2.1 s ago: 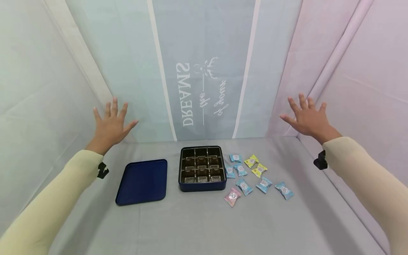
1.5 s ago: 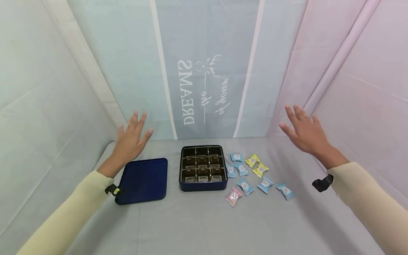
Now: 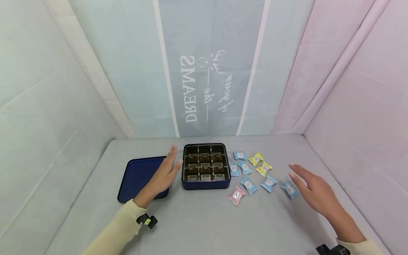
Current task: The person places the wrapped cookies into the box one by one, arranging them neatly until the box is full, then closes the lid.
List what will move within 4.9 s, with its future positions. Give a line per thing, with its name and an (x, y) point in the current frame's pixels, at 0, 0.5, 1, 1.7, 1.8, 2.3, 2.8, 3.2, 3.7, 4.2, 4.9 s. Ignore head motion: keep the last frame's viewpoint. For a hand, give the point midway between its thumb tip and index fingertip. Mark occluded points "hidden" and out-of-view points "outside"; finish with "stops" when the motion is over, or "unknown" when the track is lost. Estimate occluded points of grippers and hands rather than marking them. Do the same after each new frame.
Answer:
blue wrapped cookie: (289, 190) (289, 190) (289, 190) (289, 189) (288, 189) (288, 188) (289, 185) (278, 181) (267, 175) (256, 171) (244, 169)
left hand: (181, 154) (186, 162) stops
right hand: (295, 172) (299, 192) (298, 198) (299, 198) (298, 198) (298, 196) (298, 191) (288, 187) (276, 180) (266, 176) (252, 174)

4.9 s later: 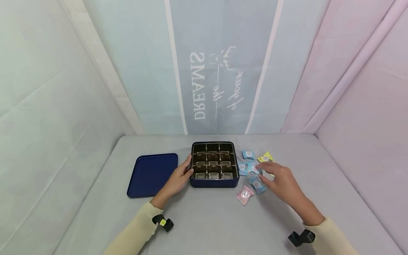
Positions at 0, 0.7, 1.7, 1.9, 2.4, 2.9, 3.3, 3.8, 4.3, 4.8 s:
blue wrapped cookie: (253, 169) (244, 168) (233, 172) (231, 172) stops
right hand: (261, 174) (251, 173) (240, 176) (238, 177) (237, 178) (236, 177) (235, 177) stops

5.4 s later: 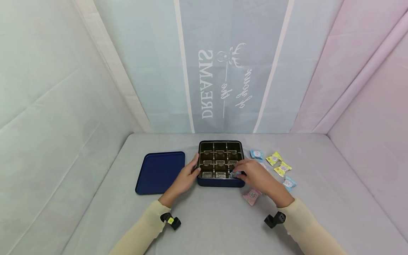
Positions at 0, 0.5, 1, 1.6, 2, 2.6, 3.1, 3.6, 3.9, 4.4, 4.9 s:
right hand: (239, 177) (238, 175) (243, 165) (252, 158) (257, 157) (262, 155) stops

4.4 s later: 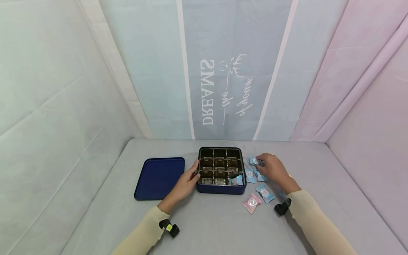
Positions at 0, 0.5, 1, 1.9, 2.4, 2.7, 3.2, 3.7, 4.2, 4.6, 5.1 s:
blue wrapped cookie: (256, 161) (256, 161) (256, 161) (253, 162) (249, 162) (246, 163) (241, 163) (238, 164) (236, 165) stops
right hand: (261, 164) (261, 164) (261, 164) (258, 164) (253, 165) (251, 165) (246, 166) (242, 167) stops

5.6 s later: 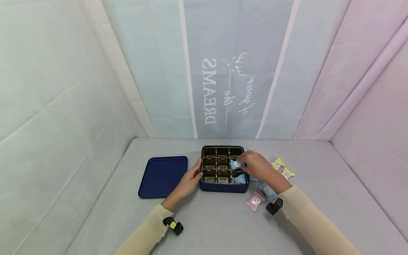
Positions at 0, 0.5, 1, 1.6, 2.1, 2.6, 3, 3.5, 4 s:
right hand: (242, 168) (242, 168) (242, 169) (240, 171) (239, 170) (240, 168) (243, 168) (251, 167) (258, 168)

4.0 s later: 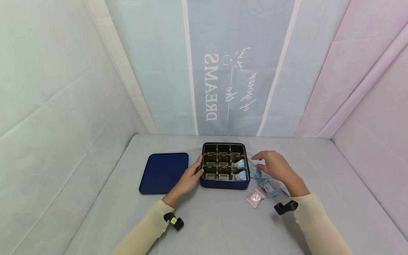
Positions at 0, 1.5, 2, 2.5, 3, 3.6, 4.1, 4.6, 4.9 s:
blue wrapped cookie: (254, 172) (254, 172) (254, 174) (255, 176) (256, 176) (257, 178) (257, 177) (257, 170) (257, 164)
right hand: (259, 165) (260, 172) (258, 176) (260, 178) (260, 182) (260, 184) (261, 182) (260, 174) (260, 168)

